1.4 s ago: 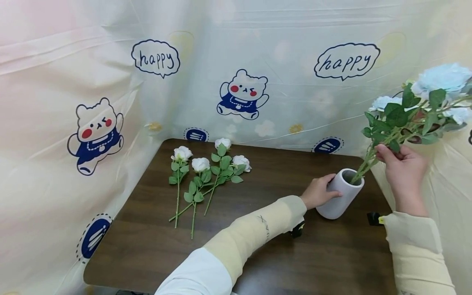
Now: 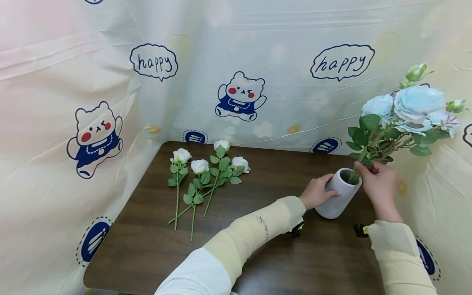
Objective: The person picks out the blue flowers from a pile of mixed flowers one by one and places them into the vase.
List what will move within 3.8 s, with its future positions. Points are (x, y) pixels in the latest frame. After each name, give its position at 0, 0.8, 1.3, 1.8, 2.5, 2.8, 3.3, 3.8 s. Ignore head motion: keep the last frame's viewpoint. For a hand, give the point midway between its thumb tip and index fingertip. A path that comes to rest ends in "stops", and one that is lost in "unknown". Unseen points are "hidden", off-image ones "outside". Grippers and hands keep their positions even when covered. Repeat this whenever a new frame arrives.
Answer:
blue flower stem with leaves: (396, 123) (396, 127) (397, 127) (396, 128) (397, 131) (397, 134) (387, 143) (386, 144)

